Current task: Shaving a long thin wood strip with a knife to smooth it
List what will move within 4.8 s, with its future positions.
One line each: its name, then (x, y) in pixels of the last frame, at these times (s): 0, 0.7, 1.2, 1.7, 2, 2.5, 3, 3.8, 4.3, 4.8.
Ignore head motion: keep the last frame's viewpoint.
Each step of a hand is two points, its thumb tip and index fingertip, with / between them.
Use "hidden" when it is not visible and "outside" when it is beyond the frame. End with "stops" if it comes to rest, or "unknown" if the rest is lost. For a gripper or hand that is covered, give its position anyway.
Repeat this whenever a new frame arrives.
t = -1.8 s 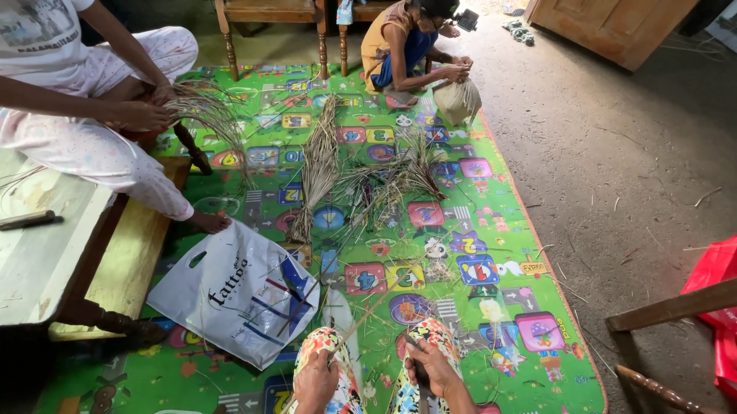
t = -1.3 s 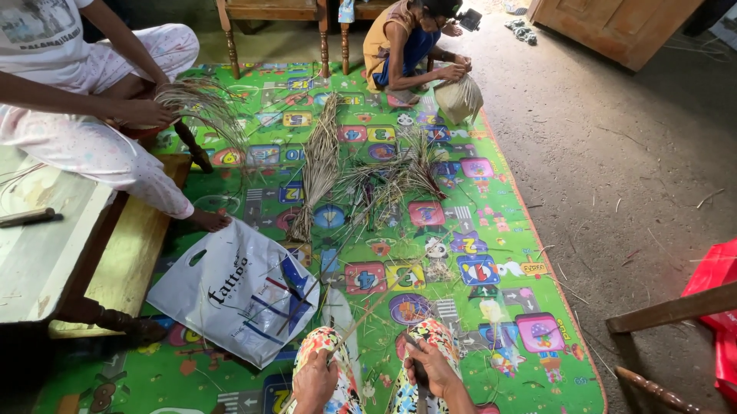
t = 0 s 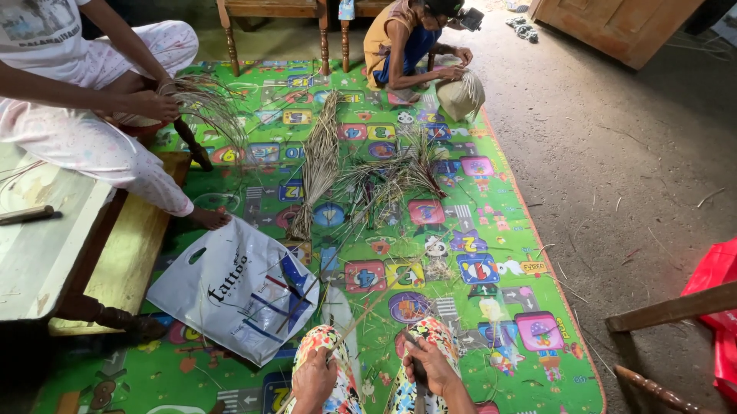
knife with dark blade and wooden handle: (419, 377) (419, 376) (419, 377) (419, 377) (414, 375) (387, 348) (339, 369) (344, 371) stops
long thin wood strip: (340, 343) (339, 343) (339, 344) (339, 345) (342, 344) (354, 339) (366, 334) stops
left hand: (334, 359)/(330, 354) (334, 360)/(329, 355) (334, 360)/(329, 356) (334, 360)/(330, 356) (347, 358)/(338, 350) (391, 369)/(385, 374) (348, 370)/(343, 385) (355, 368)/(346, 384) stops
right hand: (405, 343)/(406, 344) (406, 344)/(406, 342) (405, 344)/(407, 345) (407, 348)/(406, 347) (418, 338)/(412, 334) (397, 332)/(404, 323) outside (707, 375)/(724, 375) unknown

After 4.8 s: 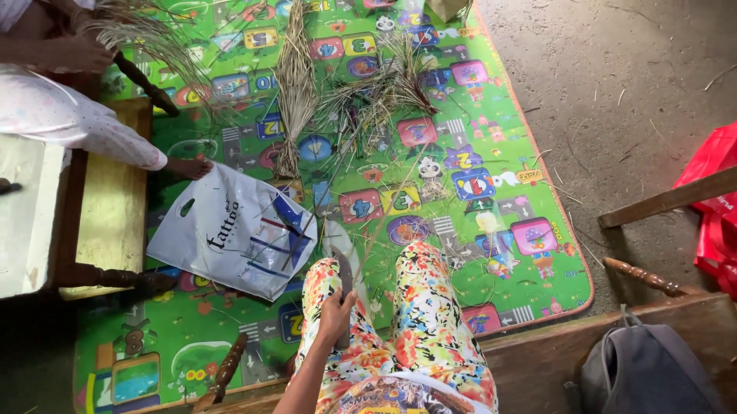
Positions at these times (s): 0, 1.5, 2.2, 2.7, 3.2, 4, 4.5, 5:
knife with dark blade and wooden handle: (346, 292) (436, 308) (434, 277) (477, 253) (526, 243) (449, 304) (450, 311) (451, 315)
long thin wood strip: (363, 262) (244, 152) (322, 246) (420, 240) (455, 236) (441, 251) (436, 253) (455, 244)
left hand: (356, 292)/(351, 304) (254, 154)/(259, 161) (365, 223)/(360, 226) (359, 280)/(362, 271) (277, 325)/(282, 328) (411, 282)/(410, 280) (412, 286)/(412, 281) (418, 283)/(416, 279)

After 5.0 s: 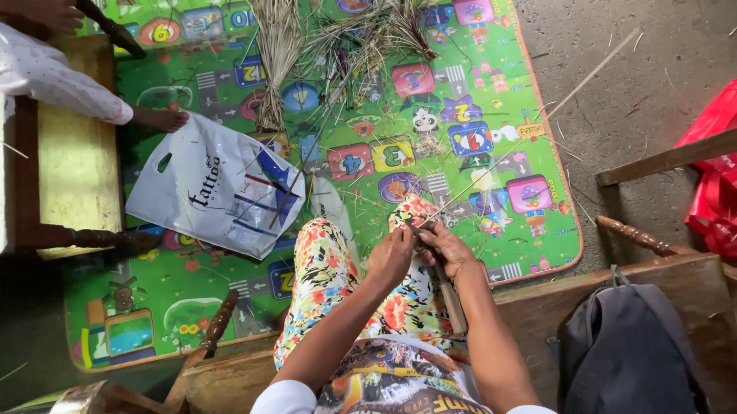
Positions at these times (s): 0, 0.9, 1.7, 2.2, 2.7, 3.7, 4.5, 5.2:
knife with dark blade and wooden handle: (442, 276) (450, 270) (441, 276) (440, 276) (442, 273) (440, 272) (439, 280) (513, 235)
long thin wood strip: (449, 204) (423, 226) (433, 214) (421, 226) (401, 240) (343, 282) (362, 285) (324, 280)
left hand: (409, 244)/(407, 240) (302, 325)/(310, 315) (408, 240)/(408, 239) (371, 276)/(378, 267) (288, 339)/(294, 331) (295, 317)/(311, 309) (405, 242)/(408, 238) (313, 288)/(323, 278)
right hand: (418, 237)/(420, 226) (429, 231)/(430, 225) (416, 236)/(418, 225) (415, 238)/(417, 226) (418, 234)/(418, 226) (416, 235)/(420, 226) (417, 238)/(421, 228) (501, 190)/(507, 177)

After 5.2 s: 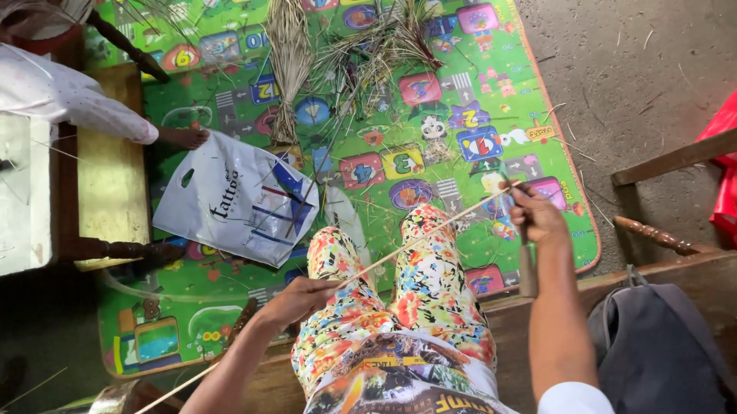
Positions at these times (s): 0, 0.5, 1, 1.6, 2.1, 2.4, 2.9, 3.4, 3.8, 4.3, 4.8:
knife with dark blade and wooden handle: (525, 238) (469, 267) (464, 272) (477, 252) (539, 224) (497, 234) (446, 280) (579, 238) (473, 255) (548, 232) (496, 244)
long thin wood strip: (340, 286) (334, 275) (366, 260) (343, 265) (283, 277) (290, 288) (376, 243) (312, 274) (360, 249) (331, 264) (295, 264)
left hand: (329, 294)/(339, 284) (363, 257)/(374, 256) (387, 252)/(397, 245) (347, 265)/(360, 254) (296, 274)/(309, 268) (320, 267)/(336, 273) (398, 236)/(401, 241) (349, 258)/(357, 263) (400, 228)/(403, 233) (369, 244)/(376, 247) (356, 219)/(354, 216)
right hand: (511, 194)/(517, 181) (447, 219)/(451, 206) (439, 228)/(441, 214) (455, 207)/(455, 192) (531, 170)/(529, 158) (490, 184)/(488, 166) (418, 238)/(417, 220) (586, 176)/(592, 157) (453, 207)/(454, 187) (529, 181)/(533, 161) (486, 201)/(488, 192)

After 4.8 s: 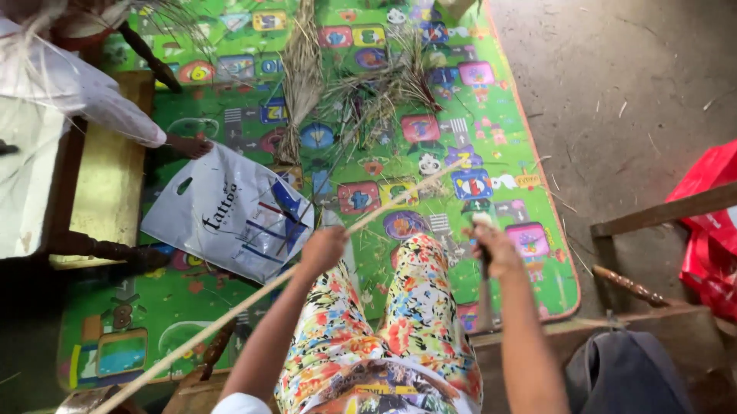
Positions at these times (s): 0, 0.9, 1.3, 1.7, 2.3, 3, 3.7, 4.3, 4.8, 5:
knife with dark blade and wooden handle: (484, 274) (435, 291) (447, 291) (444, 285) (464, 283) (461, 333) (450, 322) (453, 322) stops
long thin wood strip: (288, 276) (323, 302) (340, 286) (340, 279) (342, 282) (372, 299) (406, 318) (405, 320) (408, 318) (486, 272)
left hand: (352, 238)/(350, 235) (355, 280)/(340, 251) (362, 274)/(355, 241) (362, 274)/(351, 241) (360, 272)/(351, 241) (399, 272)/(399, 266) (378, 195)/(400, 173) (344, 205)/(344, 205) (367, 331)/(357, 306) (428, 286)/(416, 303)
right hand: (476, 231)/(479, 224) (435, 251)/(430, 253) (443, 251)/(441, 250) (440, 243)/(438, 248) (437, 239)/(431, 229) (452, 308)/(446, 310) (439, 287)/(438, 290) (441, 287)/(439, 290) (443, 285)/(444, 290) (445, 285)/(445, 283)

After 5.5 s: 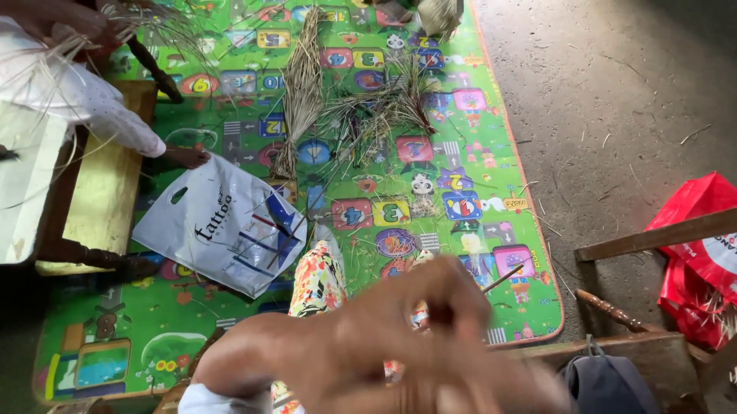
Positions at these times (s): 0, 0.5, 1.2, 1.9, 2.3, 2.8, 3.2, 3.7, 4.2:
knife with dark blade and wooden handle: (440, 343) (439, 342) (446, 351) (454, 338) (480, 327) (528, 300) (444, 355) (448, 351) (453, 340)
long thin wood strip: (497, 282) (387, 345) (383, 318) (359, 298) (406, 301) (410, 294) (380, 275) (423, 264) (433, 284)
left hand: (606, 408)/(630, 378) (372, 336)/(359, 348) (383, 319)/(388, 328) (409, 274)/(408, 285) (391, 301)/(394, 310) (296, 327)/(296, 340) (357, 297)/(359, 301) (379, 304)/(379, 317) (392, 315)/(390, 324)
right hand: (431, 309)/(431, 314) (432, 308)/(431, 312) (439, 312)/(431, 315) (453, 292)/(448, 274) (497, 277)/(500, 275) (546, 262)/(539, 262) (452, 318)/(446, 321) (450, 329)/(452, 328) (458, 313)/(459, 318)

